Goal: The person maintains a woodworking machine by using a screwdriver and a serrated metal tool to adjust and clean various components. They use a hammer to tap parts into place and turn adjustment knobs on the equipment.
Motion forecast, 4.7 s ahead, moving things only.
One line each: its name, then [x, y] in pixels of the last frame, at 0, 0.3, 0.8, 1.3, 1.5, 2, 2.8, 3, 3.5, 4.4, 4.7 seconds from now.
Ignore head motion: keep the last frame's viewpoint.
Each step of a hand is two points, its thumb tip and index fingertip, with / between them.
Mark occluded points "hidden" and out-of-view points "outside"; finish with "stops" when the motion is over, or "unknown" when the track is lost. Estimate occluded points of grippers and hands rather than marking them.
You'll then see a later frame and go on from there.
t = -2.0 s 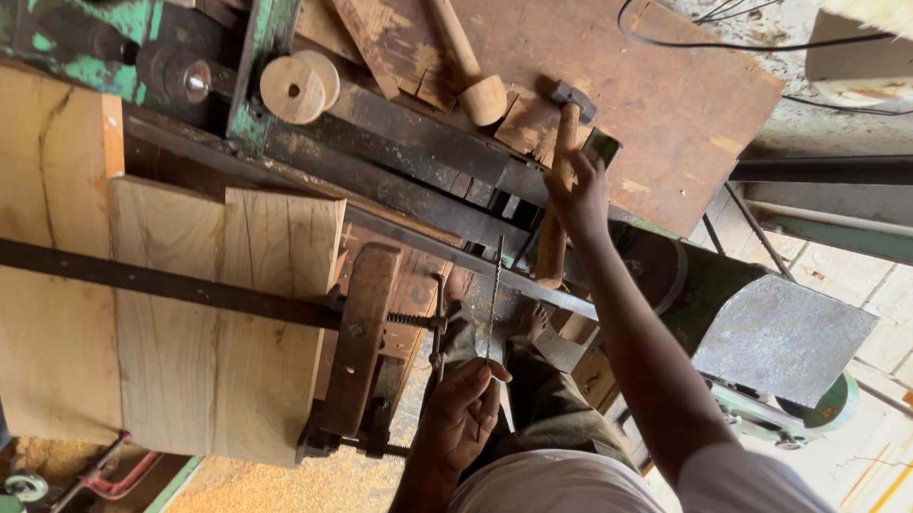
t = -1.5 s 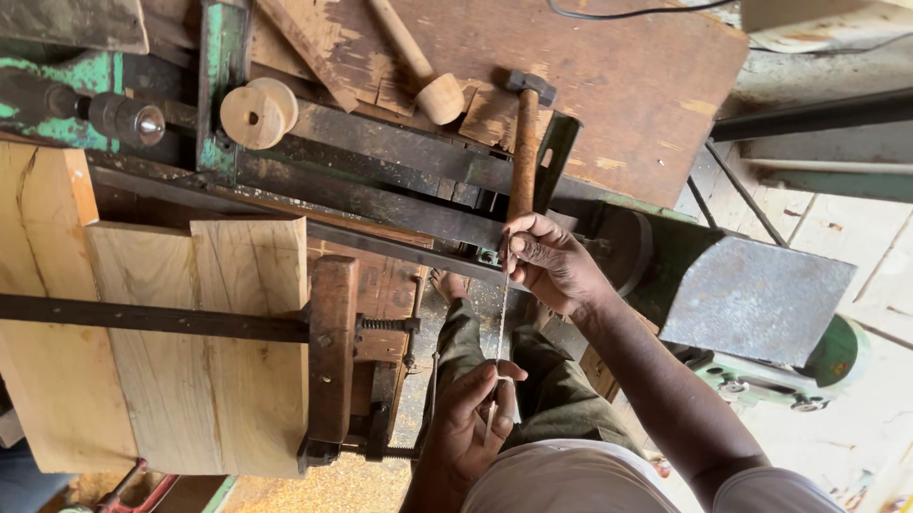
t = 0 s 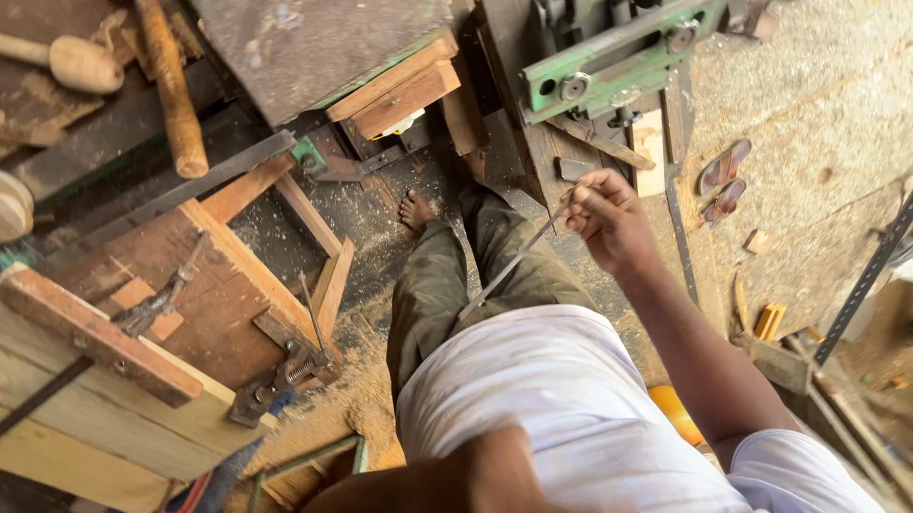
thin serrated saw blade: [516, 259] [560, 271] [573, 148] outside outside outside [597, 1] [598, 13] [541, 104] [457, 241] [456, 235]
green grinding machine with clamp rail: [621, 57] [621, 57] [621, 57] [621, 57] [621, 57] [589, 42] [605, 97] [613, 113] [688, 109] [619, 102] [595, 97]
left hand: [538, 391]/[542, 332] [551, 310]/[540, 272] [571, 194]/[566, 184] outside outside outside [586, 25]/[556, 52] [604, 61]/[571, 80] [630, 163]/[621, 147] [454, 233]/[456, 222] [436, 209]/[435, 203]
right hand: [577, 186]/[579, 182] [601, 226]/[599, 219] [654, 227]/[651, 230] [623, 262]/[617, 263] [624, 247]/[617, 248] [627, 195]/[609, 193] [638, 231]/[614, 212] [632, 235]/[615, 226] [727, 164]/[738, 154] [573, 166]/[572, 149] [569, 156]/[573, 146]

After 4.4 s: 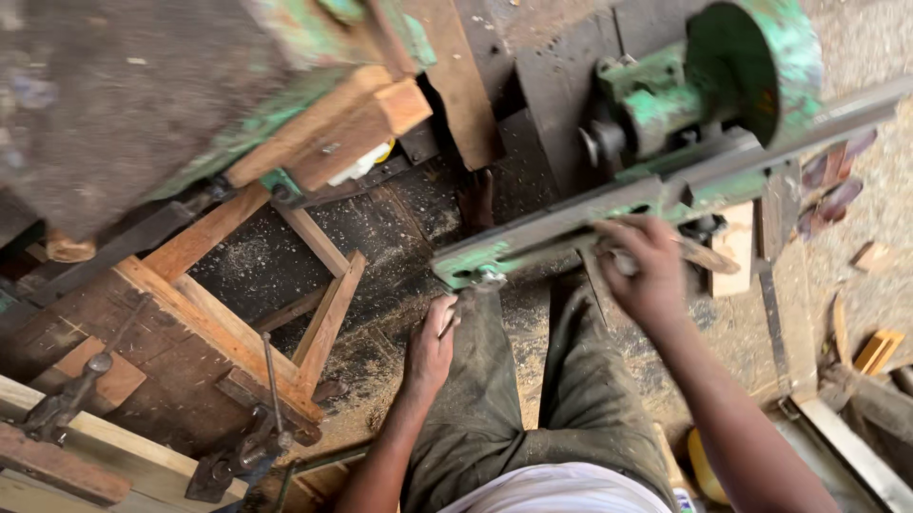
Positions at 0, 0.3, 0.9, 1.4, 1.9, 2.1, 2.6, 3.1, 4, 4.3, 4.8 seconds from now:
thin serrated saw blade: [448, 322] [450, 309] [454, 286] [404, 288] [418, 280] [429, 281] [470, 279] [483, 254] [506, 222] [502, 211] [519, 207]
green grinding machine with clamp rail: [678, 157] [644, 151] [672, 157] [673, 148] stops
left hand: [444, 312]/[449, 296] [422, 282]/[423, 272] [443, 289]/[440, 285] [414, 293]/[418, 283] [429, 298]/[444, 306] [429, 292]/[448, 301] [465, 299]/[489, 325] [460, 285]/[456, 280] [464, 256]/[460, 258] [459, 240]/[457, 240] [471, 234]/[469, 232]
right hand: [601, 249]/[600, 227] [595, 238]/[601, 226] [676, 196]/[672, 204] [508, 292]/[508, 280] [619, 252]/[626, 253] [613, 229]/[618, 226] [483, 229]/[468, 213] [521, 220]/[526, 212] [551, 224]/[553, 224] [544, 227]/[548, 229] [547, 223]/[547, 227]

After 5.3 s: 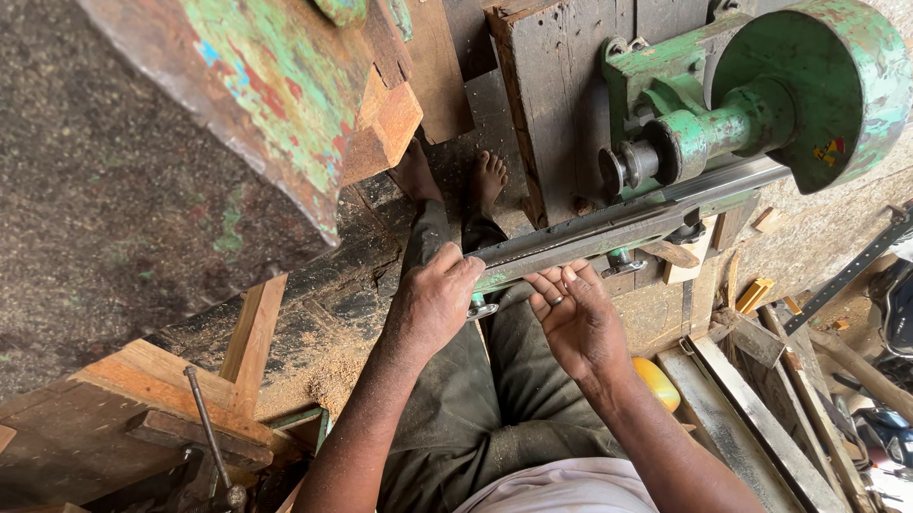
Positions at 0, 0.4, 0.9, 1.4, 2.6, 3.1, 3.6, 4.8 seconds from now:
thin serrated saw blade: [535, 241] [535, 242] [539, 244] [527, 251] [502, 259] [498, 258] [505, 250] [507, 254]
left hand: [471, 277]/[475, 262] [469, 279]/[476, 260] [469, 276]/[478, 256] [459, 288]/[456, 269] [411, 294]/[413, 288] [412, 295]/[412, 287] [413, 289]/[411, 284] [414, 296]/[411, 293]
right hand: [571, 270]/[565, 268] [569, 271]/[563, 269] [570, 272]/[564, 269] [588, 252]/[583, 234] [590, 245]/[582, 235] [587, 278]/[597, 249] [631, 274]/[656, 257] [612, 276]/[645, 258]

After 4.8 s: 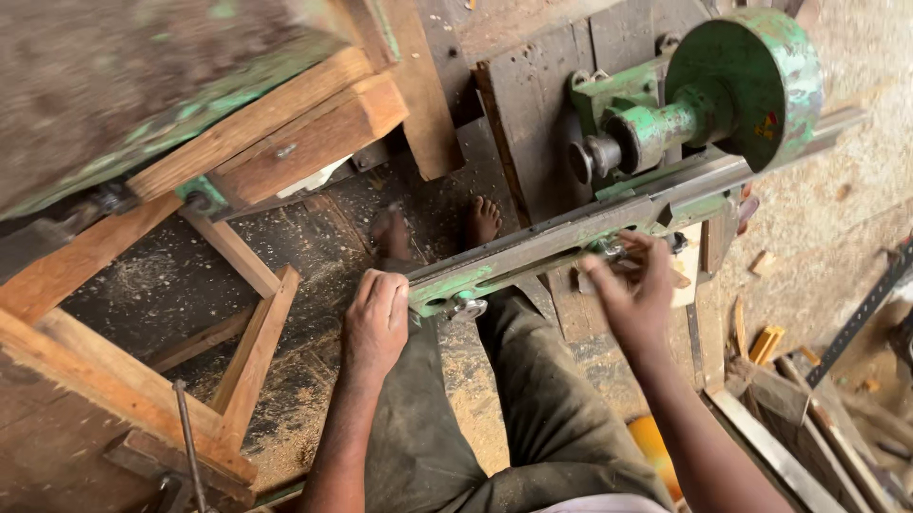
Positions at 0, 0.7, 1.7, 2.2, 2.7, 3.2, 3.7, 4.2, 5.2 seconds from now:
left hand: [403, 289]/[400, 286] [396, 287]/[394, 285] [396, 294]/[393, 287] [529, 299]/[520, 290] [516, 306]/[510, 309] [517, 300]/[499, 308] [526, 301]/[504, 311] [523, 305]/[515, 305] [490, 385]/[487, 385]
right hand: [591, 261]/[620, 244] [444, 340]/[451, 306] [480, 287]/[482, 308] [578, 252]/[597, 253] [630, 219]/[639, 223] [622, 218]/[627, 213] [609, 223]/[614, 220] [625, 225]/[630, 218] [584, 257]/[589, 245]

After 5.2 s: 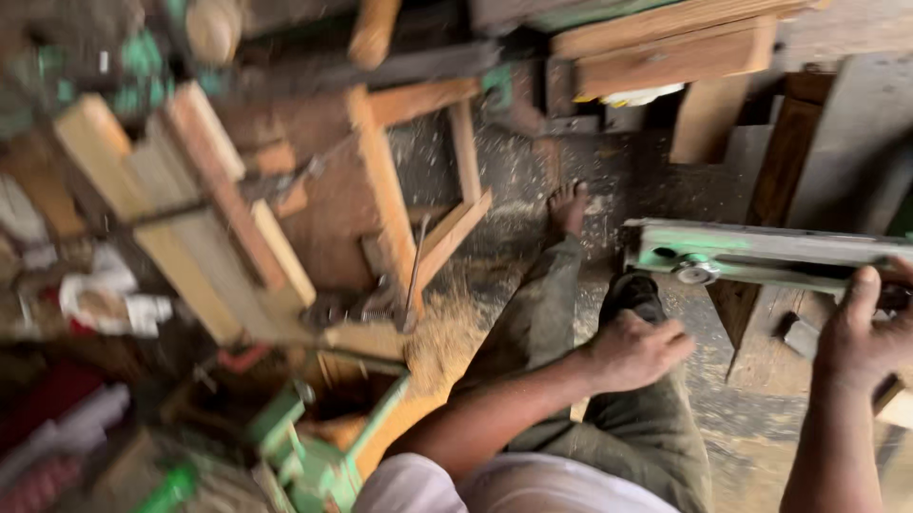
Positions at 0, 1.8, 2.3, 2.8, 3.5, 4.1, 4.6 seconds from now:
yellow-handled file: hidden hidden hidden [895, 307] [760, 316] [751, 257] [732, 256]

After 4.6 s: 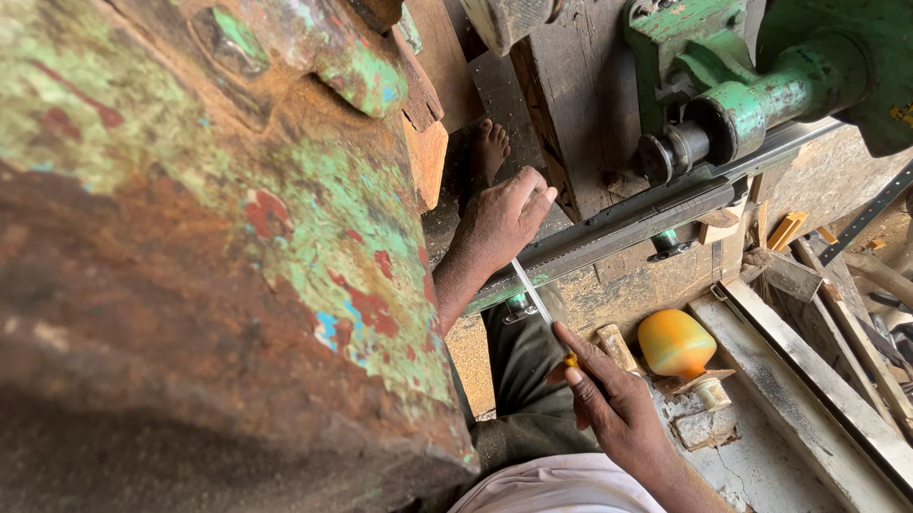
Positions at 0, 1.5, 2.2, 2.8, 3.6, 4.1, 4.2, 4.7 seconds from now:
yellow-handled file: [542, 311] [533, 310] [539, 308] [523, 287] [545, 309] [529, 284] [536, 284] [542, 277]
left hand: [552, 191]/[538, 193] [507, 155]/[506, 144] [531, 158]/[521, 159] [523, 146]/[515, 139] [533, 165]/[526, 164] [526, 148]/[516, 151] [532, 162]/[523, 166] [536, 147]/[524, 155]
right hand: [570, 376]/[561, 321] [546, 351]/[540, 312] [555, 351]/[545, 308] [553, 345]/[547, 314] [561, 354]/[553, 318] [554, 350]/[548, 317] [561, 352]/[554, 317] [570, 353]/[562, 315]

